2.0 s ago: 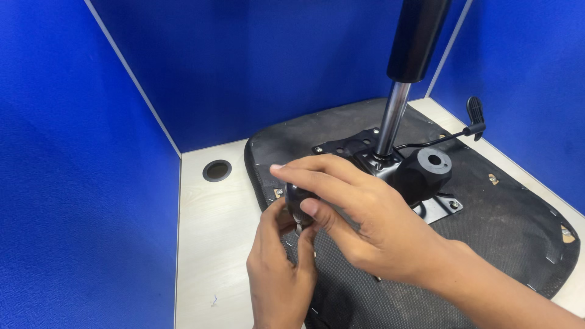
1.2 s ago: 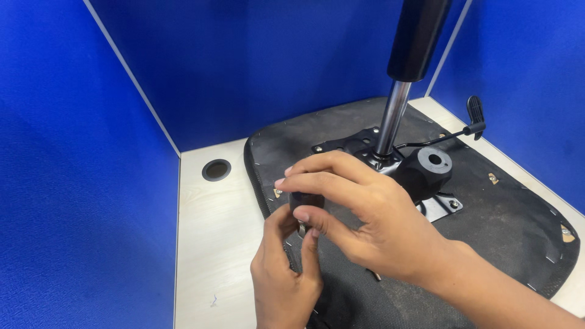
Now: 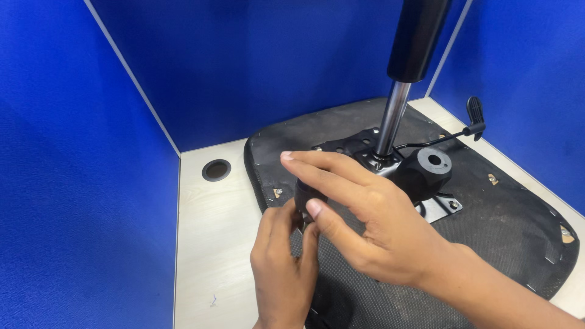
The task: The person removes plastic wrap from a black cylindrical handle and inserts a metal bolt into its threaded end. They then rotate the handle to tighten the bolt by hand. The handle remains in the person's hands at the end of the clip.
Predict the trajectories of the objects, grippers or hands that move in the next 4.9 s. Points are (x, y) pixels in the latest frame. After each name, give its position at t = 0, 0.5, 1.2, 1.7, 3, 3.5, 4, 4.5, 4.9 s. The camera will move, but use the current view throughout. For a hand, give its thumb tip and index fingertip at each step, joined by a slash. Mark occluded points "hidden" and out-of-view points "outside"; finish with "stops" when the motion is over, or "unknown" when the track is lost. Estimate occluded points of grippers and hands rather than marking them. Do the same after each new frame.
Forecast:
right hand: (317, 206)/(287, 163) (314, 202)/(286, 167) (309, 204)/(286, 166) (308, 209)/(276, 178) (309, 198)/(289, 161) (314, 204)/(278, 166) (299, 213)/(278, 166) (308, 215)/(274, 181) (316, 204)/(286, 160)

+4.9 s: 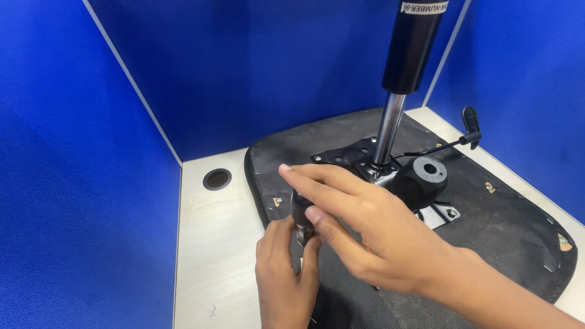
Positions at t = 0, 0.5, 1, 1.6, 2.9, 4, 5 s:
left hand: (315, 239)/(301, 217) (321, 235)/(302, 217) (304, 233)/(297, 219) (318, 233)/(299, 219) (313, 237)/(300, 220) stops
right hand: (316, 215)/(286, 173) (297, 221)/(276, 186) (303, 216)/(275, 192) (303, 216)/(278, 186) (314, 219)/(281, 184) (300, 223)/(277, 193) (301, 218)/(280, 183)

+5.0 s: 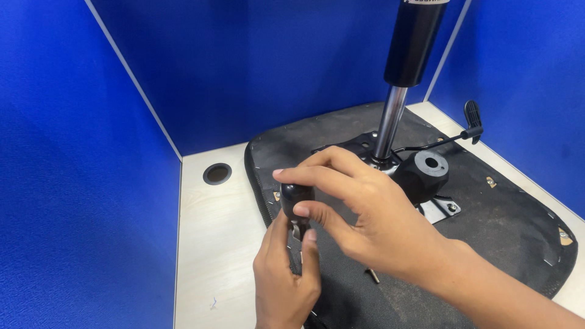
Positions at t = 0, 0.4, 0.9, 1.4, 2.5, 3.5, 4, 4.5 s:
black-handled screwdriver: (295, 205) (297, 203) (288, 201) (297, 201) (302, 199) (296, 206) (300, 208) (314, 198)
left hand: (311, 229)/(295, 200) (317, 229)/(298, 214) (299, 229)/(293, 210) (317, 227)/(302, 208) (318, 223)/(297, 211) (310, 230)/(301, 218) (311, 229)/(305, 210) (314, 232)/(302, 210)
right hand: (299, 212)/(277, 176) (289, 223)/(283, 177) (299, 210)/(277, 172) (287, 218)/(278, 179) (305, 202)/(286, 168) (290, 224)/(281, 184) (315, 210)/(285, 177) (300, 214)/(307, 172)

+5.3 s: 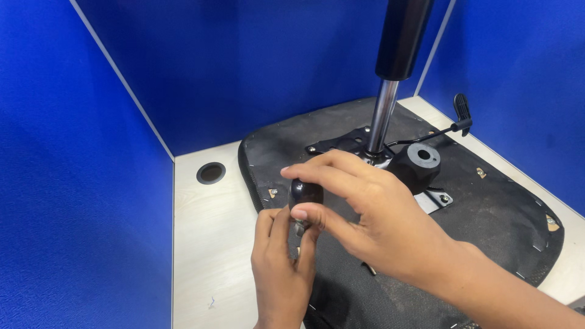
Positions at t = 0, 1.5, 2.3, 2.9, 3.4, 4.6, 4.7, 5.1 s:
black-handled screwdriver: (305, 199) (309, 189) (311, 194) (310, 203) (310, 202) (309, 185) (306, 184) (303, 198)
left hand: (311, 229)/(301, 209) (328, 219)/(304, 200) (326, 219)/(308, 204) (312, 221)/(302, 201) (325, 224)/(305, 201) (318, 214)/(303, 200) (315, 214)/(300, 199) (319, 220)/(306, 208)
right hand: (299, 214)/(284, 174) (305, 201)/(302, 161) (314, 194)/(301, 165) (320, 198)/(297, 171) (304, 209)/(290, 176) (307, 191)/(306, 153) (308, 194)/(298, 149) (302, 208)/(285, 172)

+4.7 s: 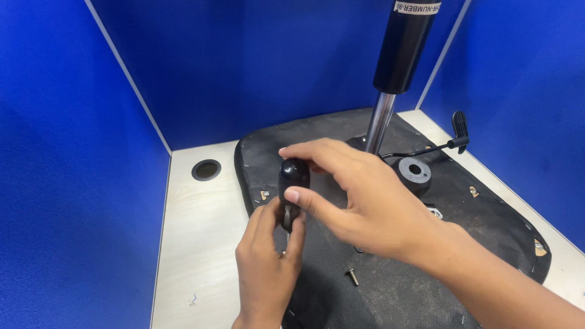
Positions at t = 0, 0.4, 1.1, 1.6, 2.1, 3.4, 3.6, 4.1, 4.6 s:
black-handled screwdriver: (292, 186) (289, 200) (279, 205) (286, 195) (285, 199) (297, 202) (297, 204) (295, 206) (293, 200)
left hand: (300, 217)/(287, 200) (304, 223)/(293, 210) (288, 225)/(284, 203) (300, 224)/(287, 207) (298, 222)/(285, 203) (304, 220)/(286, 202) (302, 221)/(288, 204) (306, 224)/(294, 210) (300, 221)/(288, 205)
right hand: (291, 196)/(285, 150) (283, 209)/(270, 173) (300, 201)/(256, 174) (277, 211)/(274, 165) (282, 208)/(267, 173) (297, 202)/(272, 167) (309, 198)/(275, 176) (288, 223)/(273, 188) (298, 202)/(277, 171)

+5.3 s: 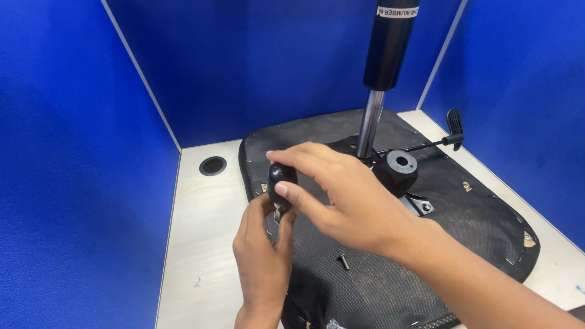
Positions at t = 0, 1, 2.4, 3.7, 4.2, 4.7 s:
black-handled screwdriver: (281, 189) (272, 190) (288, 195) (297, 187) (295, 188) (295, 193)
right hand: (278, 189)/(268, 154) (282, 209)/(266, 155) (292, 189)/(274, 156) (298, 192)/(294, 162) (300, 191)/(285, 161) (300, 191)/(285, 168)

